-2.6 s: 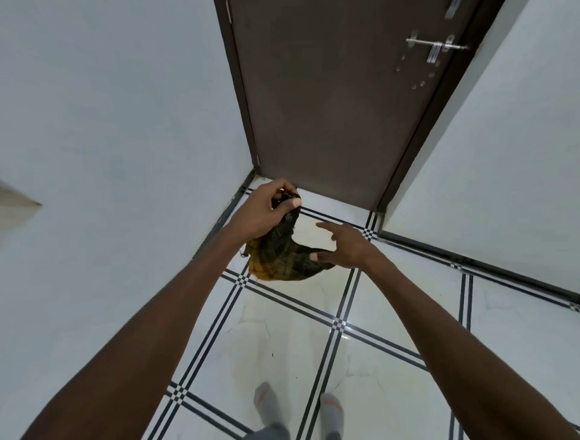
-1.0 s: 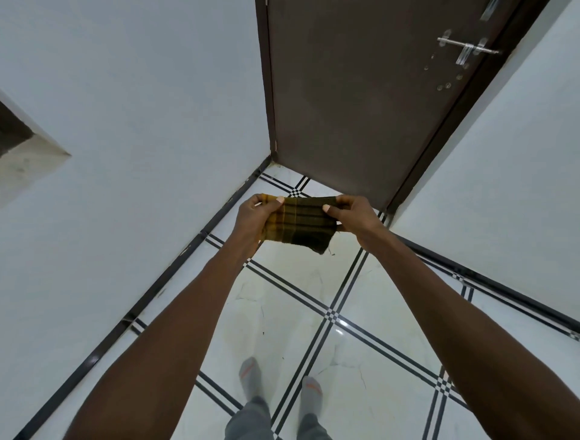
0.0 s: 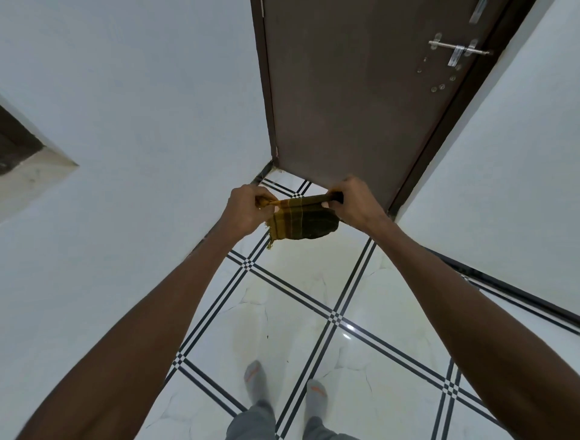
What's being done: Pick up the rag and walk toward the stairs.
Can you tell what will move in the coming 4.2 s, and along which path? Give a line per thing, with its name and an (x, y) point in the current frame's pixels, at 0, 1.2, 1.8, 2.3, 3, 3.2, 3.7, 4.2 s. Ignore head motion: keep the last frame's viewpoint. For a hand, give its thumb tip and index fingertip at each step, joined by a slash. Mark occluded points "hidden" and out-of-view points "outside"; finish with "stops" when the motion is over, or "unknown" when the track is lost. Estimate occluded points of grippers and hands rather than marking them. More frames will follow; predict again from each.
dark green and yellow plaid rag: (302, 219) (298, 224) (227, 250) outside hidden hidden hidden hidden
left hand: (277, 208)/(274, 200) (285, 230)/(281, 212) (197, 247)/(202, 247) outside unknown
right hand: (325, 203)/(327, 199) (322, 210)/(320, 204) (246, 233)/(243, 231) outside unknown

